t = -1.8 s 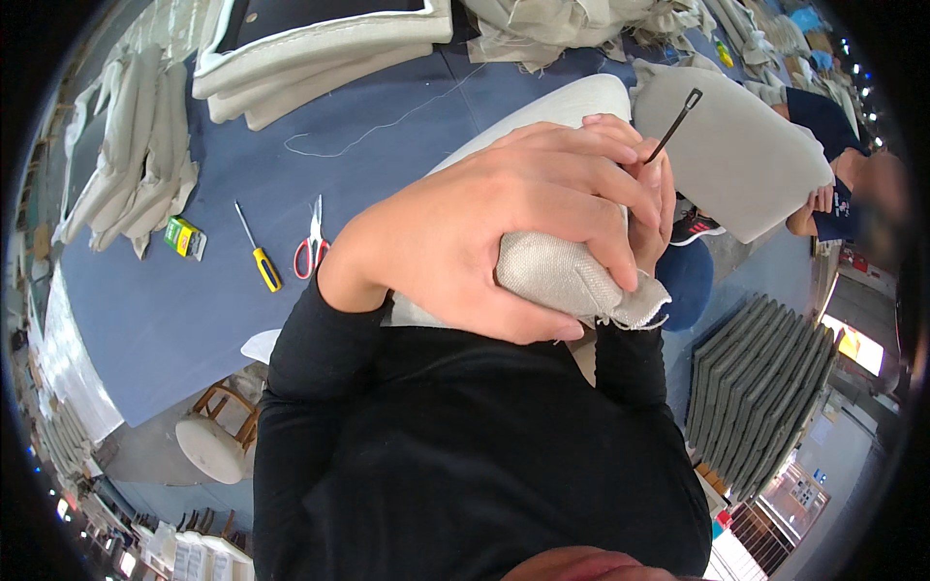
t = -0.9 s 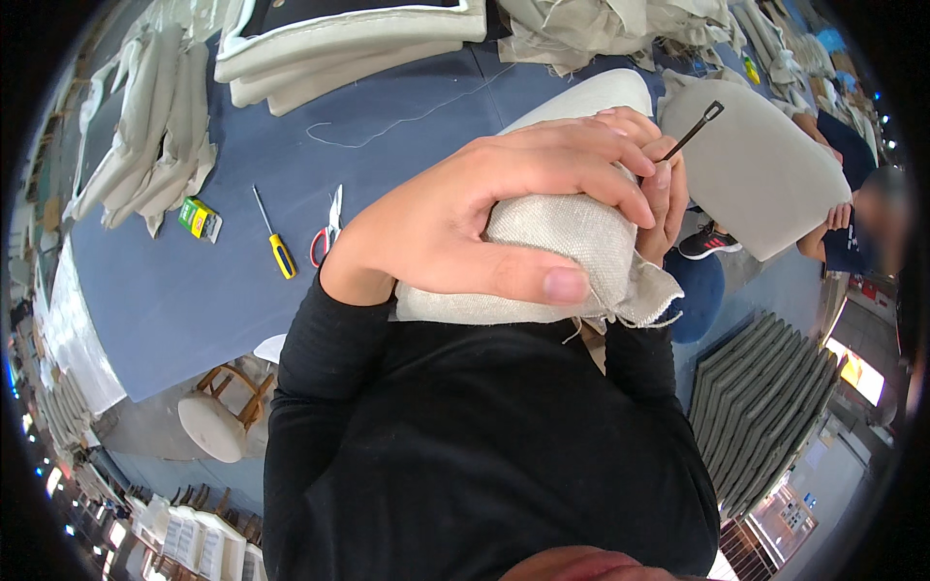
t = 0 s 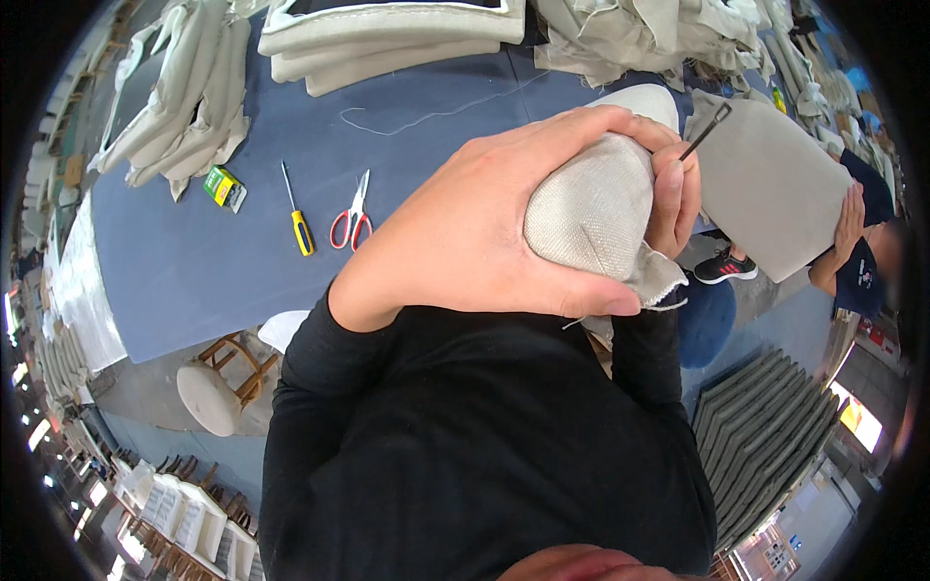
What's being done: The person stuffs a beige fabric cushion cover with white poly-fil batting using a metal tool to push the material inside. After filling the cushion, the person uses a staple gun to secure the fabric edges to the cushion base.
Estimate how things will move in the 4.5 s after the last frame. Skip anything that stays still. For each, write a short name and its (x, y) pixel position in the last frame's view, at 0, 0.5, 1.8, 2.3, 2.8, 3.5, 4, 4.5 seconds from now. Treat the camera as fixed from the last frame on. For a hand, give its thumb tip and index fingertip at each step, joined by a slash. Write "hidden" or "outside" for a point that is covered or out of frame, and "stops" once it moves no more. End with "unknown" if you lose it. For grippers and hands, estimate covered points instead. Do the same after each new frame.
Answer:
beige fabric seat cushion: (589, 203) (550, 216) (601, 177) (606, 183) (600, 199) (579, 171) (479, 225) (476, 200)
thin black metal stuffing tool: (703, 134) (614, 137) (664, 91) (690, 108) (694, 117) (735, 109) (707, 156) hidden
wad of white poly-fil batting: hidden (630, 221) (664, 184) (676, 197) (676, 209) (687, 173) (681, 180) hidden
left hand: (599, 318)/(640, 134) (532, 286)/(517, 165) (566, 284)/(640, 217) (561, 281)/(611, 190) (561, 294)/(622, 192) (575, 258)/(578, 129) (368, 283)/(353, 255) (315, 316)/(312, 307)
right hand: (680, 163)/(635, 152) (557, 326)/(578, 157) (581, 280)/(639, 143) (594, 294)/(644, 151) (593, 304)/(656, 174) (611, 238)/(678, 144) (671, 152)/(673, 165) (622, 106)/(614, 103)

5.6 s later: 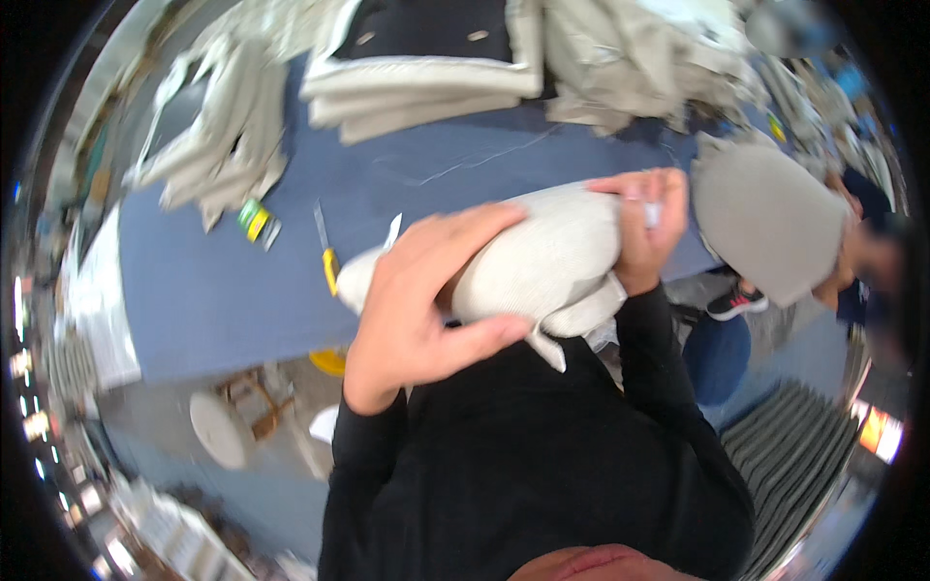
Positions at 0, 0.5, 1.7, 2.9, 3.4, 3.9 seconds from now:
beige fabric seat cushion: (523, 254) (578, 302) (575, 259) (651, 161) (651, 121) (656, 124)
wad of white poly-fil batting: (651, 215) (635, 234) (681, 213) (643, 114) (659, 100) hidden
left hand: (523, 337)/(512, 221) (572, 234)/(575, 195) (607, 165)/(603, 156) (668, 185)/(629, 218) (686, 121)/(664, 167) (688, 154)/(680, 179)
right hand: (627, 187)/(641, 198) (603, 212)/(608, 229) (697, 214)/(688, 197) (653, 120)/(632, 103) (661, 101)/(662, 104) (640, 95)/(635, 90)

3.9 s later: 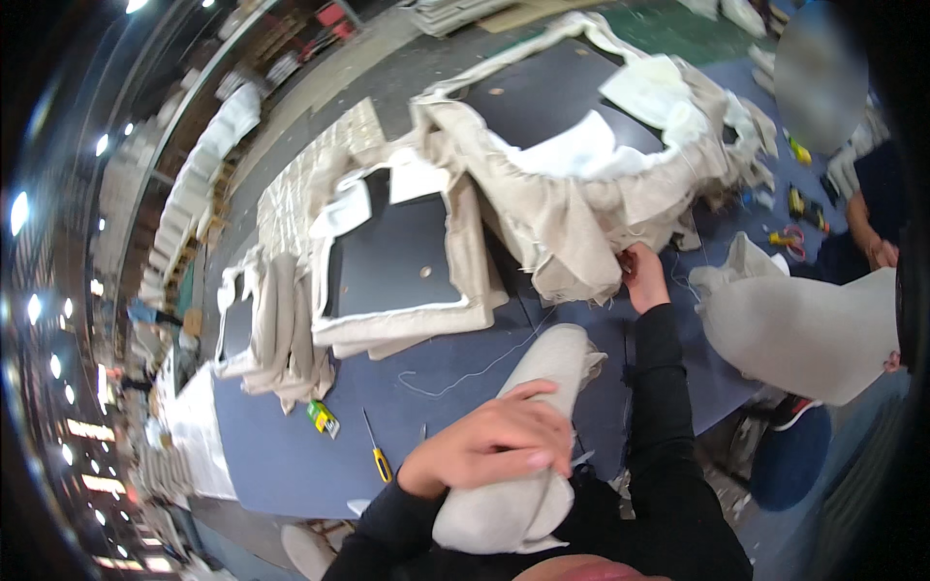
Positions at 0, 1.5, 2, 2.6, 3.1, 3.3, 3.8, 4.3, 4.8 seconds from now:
beige fabric seat cushion: (523, 428) (523, 424) (531, 439) (444, 446) (466, 428) (476, 409) (489, 404) (482, 381) (477, 372)
yellow pneumatic staple gun: (657, 400) (657, 400) (657, 400) (657, 400) (657, 400) (663, 395) (624, 419) (467, 464) (476, 463)
left hand: (548, 466)/(556, 477) (455, 447)/(422, 424) (438, 415)/(456, 417) (413, 449)/(404, 396) (396, 431)/(382, 385) (383, 412)/(376, 382) (413, 407)/(403, 363) (403, 371)/(402, 338) (399, 362)/(401, 333)
right hand: (628, 246)/(621, 241) (631, 447)/(616, 441) (597, 472)/(602, 460) (414, 460)/(436, 453) (607, 411)/(617, 391) (631, 402)/(644, 376) (611, 420)/(623, 388) (451, 442)/(462, 407) (463, 444)/(470, 411)

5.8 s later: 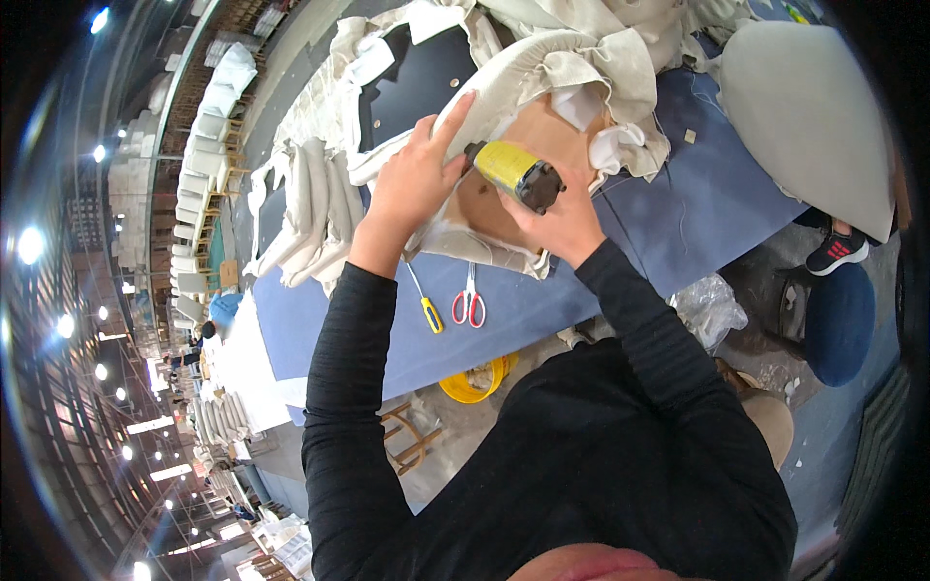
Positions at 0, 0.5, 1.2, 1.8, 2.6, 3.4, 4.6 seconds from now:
beige fabric seat cushion: (520, 128) (512, 130) (528, 140) (522, 136) (492, 214) (487, 217) (517, 190)
yellow pneumatic staple gun: (516, 173) (512, 191) (502, 217) (502, 221) (643, 209) (662, 232) (534, 222)
left hand: (463, 161)/(470, 95) (433, 151)/(431, 123) (448, 192)/(455, 127) (444, 191)/(442, 133) (463, 231)/(418, 203) (445, 213)/(410, 169) (455, 154)/(460, 132)
right hand: (506, 194)/(503, 152) (497, 210)/(494, 160) (490, 227)/(491, 183) (489, 240)/(491, 196) (653, 218)/(643, 182) (645, 204)/(662, 165) (531, 215)/(532, 179)

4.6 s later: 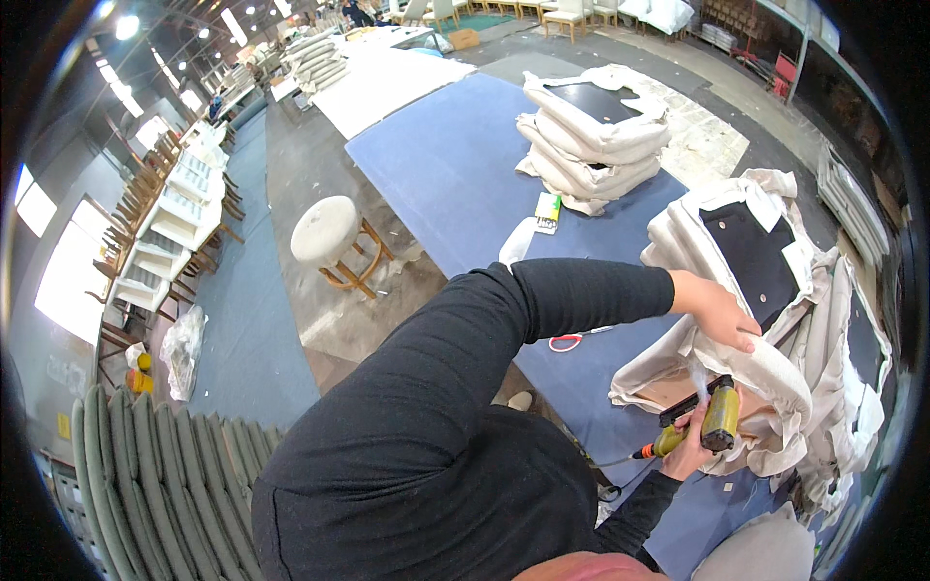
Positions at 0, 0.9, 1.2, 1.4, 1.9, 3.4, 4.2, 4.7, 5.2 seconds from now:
beige fabric seat cushion: (719, 389) (735, 373) (739, 376) (747, 386) (748, 390) stops
yellow pneumatic staple gun: (712, 417) (702, 391) (695, 396) (693, 396) (708, 394) (702, 388) (693, 388) (687, 392) (677, 407)
left hand: (750, 344)/(751, 333) (734, 298)/(713, 302) (744, 308)/(730, 300) (736, 327)/(752, 310) (704, 340)/(753, 335) (703, 334)/(751, 330) (686, 322)/(747, 333) (681, 330)/(745, 327) (679, 347)/(731, 333)
right hand: (701, 403)/(720, 394) (680, 382)/(709, 367) (676, 390)/(706, 374) (675, 390)/(702, 377) (695, 387)/(722, 378) (685, 381)/(722, 369) (676, 383)/(716, 366) (672, 387)/(709, 369) (660, 398)/(699, 377)

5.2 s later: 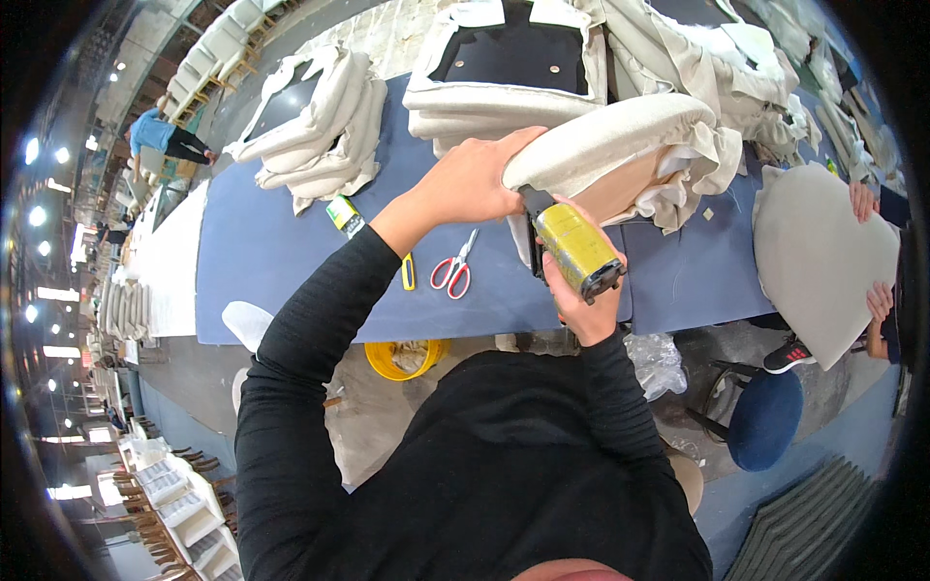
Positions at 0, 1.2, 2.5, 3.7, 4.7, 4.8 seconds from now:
beige fabric seat cushion: (618, 163) (651, 151) (619, 162) (601, 170) (607, 157) (609, 153)
yellow pneumatic staple gun: (573, 247) (643, 180) (665, 169) (652, 177) (627, 184) (623, 184)
left hand: (517, 200)/(547, 134) (641, 122)/(660, 92) (619, 124)/(651, 96) (603, 137)/(637, 102) (572, 147)/(608, 110) (564, 152)/(607, 111)
right hand: (550, 258)/(560, 203) (631, 192)/(643, 163) (644, 170)/(649, 157) (628, 181)/(636, 164) (604, 191)/(610, 175) (602, 193)/(608, 177)

